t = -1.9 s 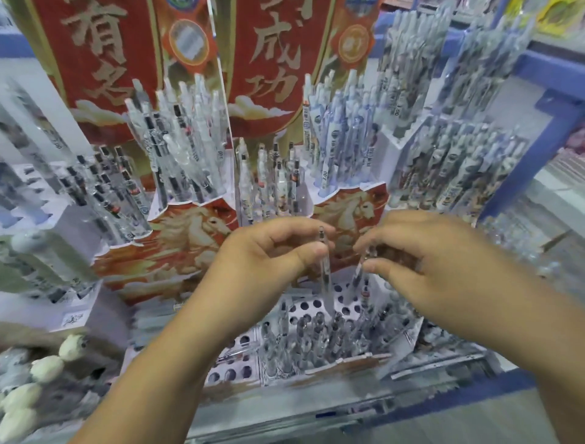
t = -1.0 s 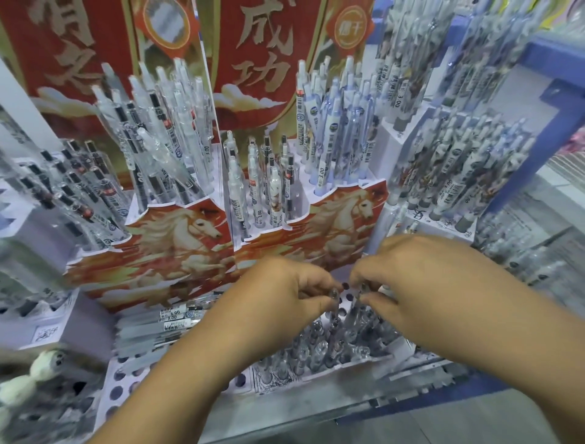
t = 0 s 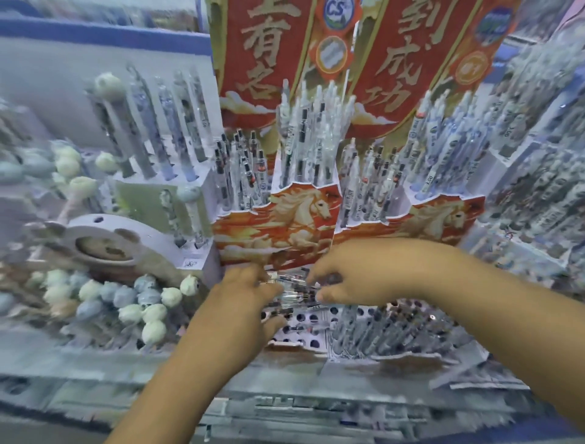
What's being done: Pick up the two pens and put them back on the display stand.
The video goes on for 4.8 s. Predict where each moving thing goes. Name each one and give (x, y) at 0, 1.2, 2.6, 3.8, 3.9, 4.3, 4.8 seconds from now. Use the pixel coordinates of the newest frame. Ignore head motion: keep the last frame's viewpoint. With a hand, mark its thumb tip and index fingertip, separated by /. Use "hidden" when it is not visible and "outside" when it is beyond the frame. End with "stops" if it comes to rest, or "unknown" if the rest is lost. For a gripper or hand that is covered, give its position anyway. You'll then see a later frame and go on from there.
clear gel pen with black tip: hidden (298, 249) (394, 286) (390, 296) (389, 296) hidden hidden
clear gel pen with black tip: hidden (375, 248) (419, 283) (401, 267) (399, 268) (395, 288) (394, 299)
clear gel pen with black tip: hidden hidden hidden hidden hidden (319, 317) (344, 281)
left hand: (286, 323)/(282, 291) (305, 254)/(303, 242) (398, 288)/(402, 281) (403, 287)/(401, 284) (393, 279)/(398, 277) (325, 328)/(327, 314) (350, 285)/(353, 272)
right hand: (312, 299)/(302, 286) (369, 259)/(366, 250) (416, 284)/(411, 255) (394, 273)/(385, 259) (394, 273)/(387, 266) (399, 279)/(387, 273) (396, 286)/(385, 283)

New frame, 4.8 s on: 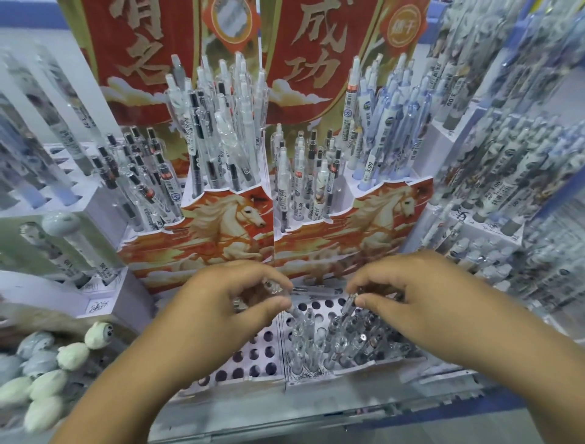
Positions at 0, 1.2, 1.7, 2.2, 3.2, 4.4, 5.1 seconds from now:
clear gel pen with black tip: (285, 302) (318, 306) hidden hidden hidden hidden hidden
clear gel pen with black tip: hidden hidden hidden hidden hidden (274, 297) (293, 322)
clear gel pen with black tip: hidden hidden hidden (217, 304) (218, 282) (312, 290) (311, 312)
left hand: (291, 307)/(296, 289) (325, 301)/(332, 300) (280, 302)/(299, 272) (203, 344)/(205, 325) (232, 299)/(239, 295) (282, 314)/(283, 317) (287, 324)/(294, 314)
right hand: (348, 295)/(337, 291) (339, 298)/(332, 298) (329, 282)/(320, 279) (243, 305)/(249, 308) (226, 293)/(228, 293) (298, 292)/(289, 290) (308, 314)/(291, 305)

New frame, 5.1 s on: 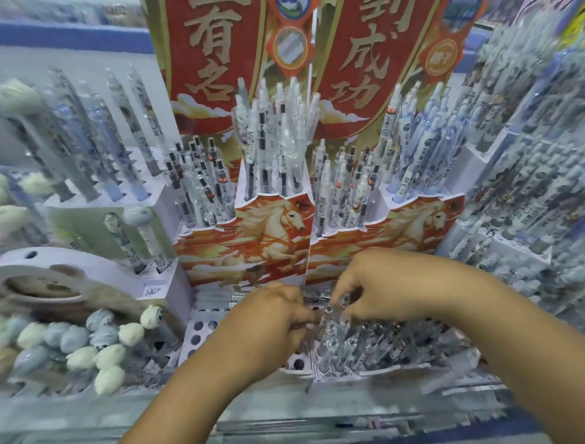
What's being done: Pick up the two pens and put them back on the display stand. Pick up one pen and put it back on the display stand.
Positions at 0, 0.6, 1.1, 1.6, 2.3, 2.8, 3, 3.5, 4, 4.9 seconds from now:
clear gel pen with black tip: hidden hidden hidden (272, 324) (281, 345) (284, 341) (284, 341) hidden hidden hidden
clear gel pen with black tip: hidden hidden (246, 281) (305, 333) (300, 357) (283, 358) (283, 358) hidden hidden hidden
clear gel pen with black tip: hidden hidden hidden hidden hidden hidden hidden hidden (271, 273) (259, 345)
left hand: (318, 323)/(324, 315) (237, 318)/(250, 299) (231, 293)/(223, 287) (269, 338)/(263, 333) (284, 356)/(271, 375) (234, 324)/(263, 300) (252, 309)/(265, 290) (227, 300)/(246, 290) (255, 351)/(256, 340) (230, 339)/(232, 324)
right hand: (340, 314)/(323, 306) (308, 311)/(308, 311) (290, 300)/(281, 302) (291, 339)/(300, 339) (287, 360)/(297, 358) (306, 292)/(297, 300) (294, 281)/(299, 285) (308, 301)/(307, 308) (281, 281)/(282, 280) (261, 339)/(251, 334)

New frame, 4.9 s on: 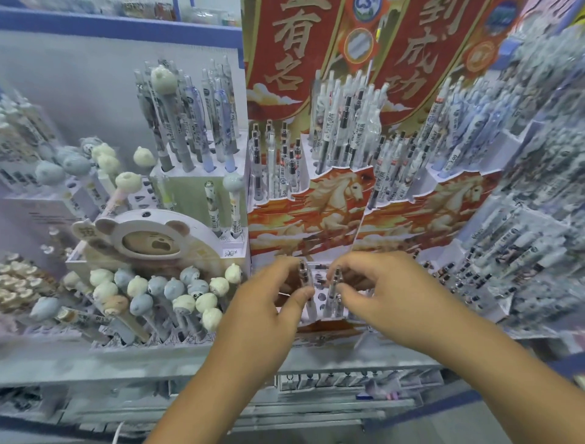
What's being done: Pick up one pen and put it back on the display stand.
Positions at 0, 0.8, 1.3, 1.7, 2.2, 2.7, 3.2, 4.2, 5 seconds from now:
clear gel pen with black tip: hidden hidden hidden hidden (329, 247) (281, 264) (289, 294) hidden hidden
clear gel pen with black tip: hidden hidden hidden hidden hidden hidden hidden (295, 270) (263, 286)
left hand: (308, 286)/(312, 273) (294, 273)/(313, 264) (295, 272)/(302, 268) (296, 289)/(297, 289) (297, 300)/(294, 305) (263, 303)/(264, 289) (279, 305)/(294, 284) (267, 300)/(292, 278) (236, 283)/(262, 266)
right hand: (334, 286)/(325, 283) (359, 236)/(352, 241) (366, 255)/(370, 268) (349, 271)/(344, 276) (331, 223)/(326, 223) (292, 244)/(282, 241) (296, 272)/(282, 270) (326, 274)/(326, 274) (261, 278)/(263, 275)

